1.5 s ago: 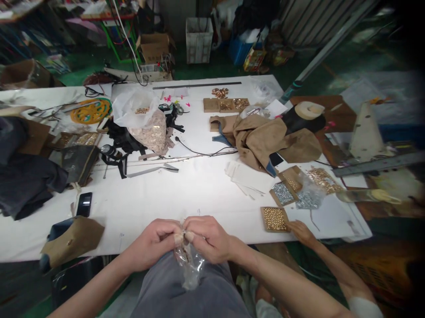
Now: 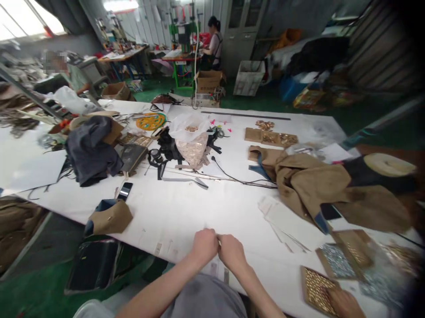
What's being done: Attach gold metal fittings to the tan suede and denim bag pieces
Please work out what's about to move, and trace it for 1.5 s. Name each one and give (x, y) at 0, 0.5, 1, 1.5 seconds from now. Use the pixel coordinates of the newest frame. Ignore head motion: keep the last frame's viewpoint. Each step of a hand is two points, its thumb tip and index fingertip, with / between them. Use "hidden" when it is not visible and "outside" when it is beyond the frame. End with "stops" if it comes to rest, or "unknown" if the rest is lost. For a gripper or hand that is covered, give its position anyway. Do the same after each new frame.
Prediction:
clear plastic bag of gold fittings: (218, 245) (210, 237) (199, 229) (181, 220)
left hand: (213, 237)/(211, 239) (205, 252)/(205, 254) (136, 268)/(138, 275) (93, 220)/(92, 220)
right hand: (220, 245)/(216, 244) (219, 241)/(217, 239) (207, 233)/(208, 233) (185, 225)/(188, 230)

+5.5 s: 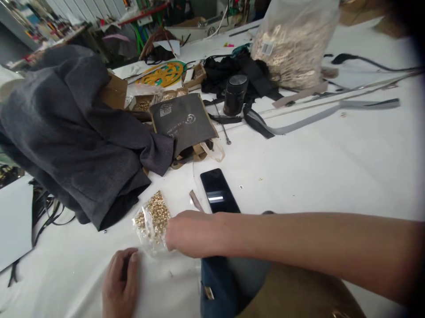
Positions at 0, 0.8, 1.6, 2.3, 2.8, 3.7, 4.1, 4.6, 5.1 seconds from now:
clear plastic bag of gold fittings: (153, 221) (138, 234) stops
tan suede and denim bag shell: (272, 290) (272, 290) (289, 279) (262, 259) (264, 265) (263, 263) (274, 287) outside outside

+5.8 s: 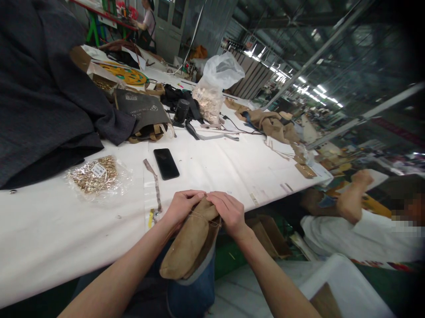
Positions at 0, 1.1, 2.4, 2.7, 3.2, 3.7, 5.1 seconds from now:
clear plastic bag of gold fittings: (96, 175) (96, 175) (96, 175) (99, 176) (97, 177) (95, 183) (75, 188)
tan suede and denim bag shell: (192, 250) (194, 246) (183, 218) (186, 215) (184, 223) stops
left hand: (206, 195)/(206, 195) (201, 192)/(202, 205) (92, 167)/(96, 173) (105, 167)/(108, 151) (78, 186)/(78, 164) (68, 188)/(58, 196) (163, 159)/(163, 156)
right hand: (213, 205)/(209, 199) (213, 198)/(206, 192) (198, 189)/(213, 160) (200, 188)/(216, 159) (133, 199)/(134, 194) (123, 182)/(125, 177) (152, 158)/(163, 153)

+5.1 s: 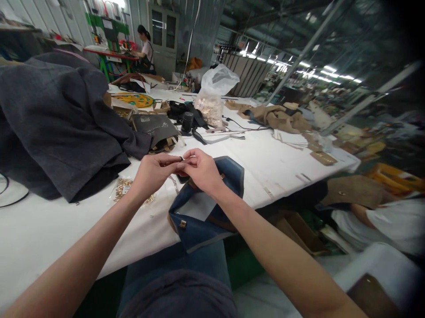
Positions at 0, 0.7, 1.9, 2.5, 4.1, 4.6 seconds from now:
tan suede and denim bag shell: (206, 208) (203, 206) (203, 208) (217, 223) (235, 253) (231, 255)
left hand: (184, 164)/(183, 163) (188, 165)/(188, 169) (199, 182)/(199, 185) (204, 182)/(204, 186) (219, 243)/(222, 252) (214, 249)/(217, 261)
right hand: (177, 165)/(182, 161) (218, 195)/(237, 179) (218, 193)/(220, 193) (230, 201)/(229, 199) (257, 251)/(254, 245) (249, 253)/(240, 235)

